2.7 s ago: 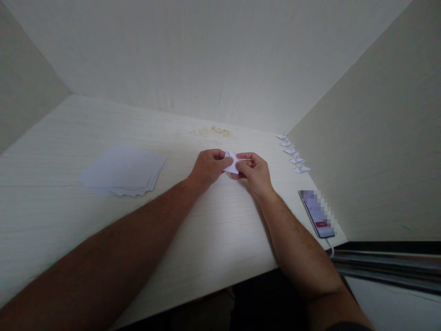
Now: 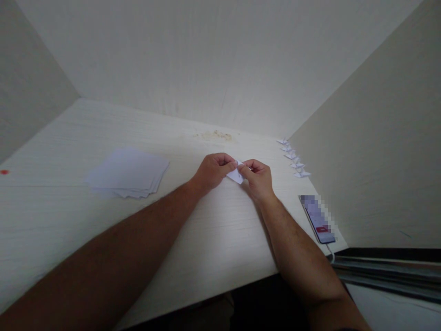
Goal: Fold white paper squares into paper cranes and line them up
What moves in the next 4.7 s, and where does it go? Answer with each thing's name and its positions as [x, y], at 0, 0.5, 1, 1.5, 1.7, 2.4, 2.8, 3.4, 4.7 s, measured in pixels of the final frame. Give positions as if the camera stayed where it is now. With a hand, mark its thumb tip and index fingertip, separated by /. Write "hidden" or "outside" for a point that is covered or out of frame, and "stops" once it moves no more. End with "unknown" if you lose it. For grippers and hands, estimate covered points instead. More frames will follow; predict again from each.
folded white paper square: [236, 172] [236, 167] [236, 168] [235, 169] [235, 169] [236, 170] [237, 171] [237, 169] [233, 158]
left hand: [239, 165]/[235, 168] [241, 171]/[232, 177] [242, 174]/[235, 178] [242, 175]/[235, 178] [242, 175]/[235, 178] [243, 176]/[235, 180] [243, 178]/[236, 181] [242, 176]/[237, 179] [237, 161]/[235, 164]

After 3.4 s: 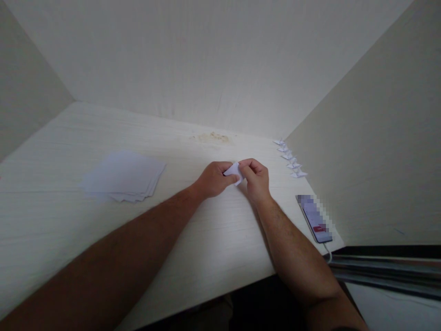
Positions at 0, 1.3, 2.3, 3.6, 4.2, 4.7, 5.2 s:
folded white paper square: [234, 171] [229, 160] [232, 165] stops
left hand: [239, 178]/[234, 181] [234, 163]/[232, 166] [236, 162]/[234, 169] [236, 167]/[234, 169] [232, 169]/[230, 174] [233, 167]/[228, 170] [236, 170]/[230, 170]
right hand: [239, 165]/[238, 168] [234, 166]/[236, 168] [235, 163]/[238, 169] [233, 164]/[237, 168] [233, 170]/[240, 177] [234, 170]/[239, 176] [231, 169]/[233, 178]

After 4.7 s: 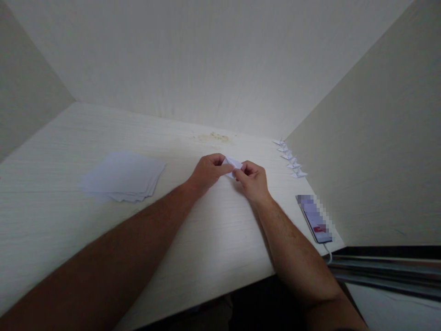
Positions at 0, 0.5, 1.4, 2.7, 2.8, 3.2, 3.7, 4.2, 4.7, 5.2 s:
folded white paper square: [232, 166] [230, 166] [230, 169] [232, 168] [231, 168] [229, 169] [230, 170] [233, 175] [234, 179] [227, 164]
left hand: [233, 167]/[228, 170] [236, 170]/[230, 170] [236, 167]/[230, 167] [234, 166]/[229, 167] [233, 165]/[228, 167] [229, 161]/[224, 162] [235, 169]/[231, 166] [235, 174]/[232, 167] [234, 181]/[233, 168] [228, 163]/[224, 162]
right hand: [233, 170]/[238, 176] [230, 170]/[233, 178] [230, 171]/[235, 179] [232, 172]/[236, 178] [231, 173]/[235, 178] [229, 174]/[234, 179] [232, 171]/[237, 178] [234, 170]/[237, 176] [233, 167]/[237, 175] [237, 165]/[236, 164]

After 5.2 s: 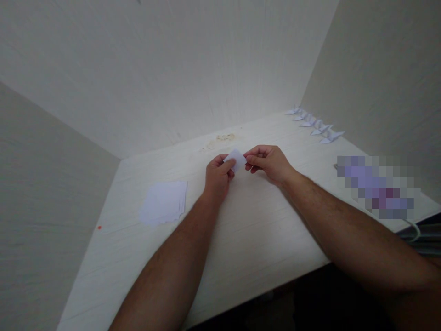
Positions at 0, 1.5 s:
folded white paper square: [236, 161] [243, 169]
right hand: [244, 159]/[245, 157] [247, 170]/[245, 163]

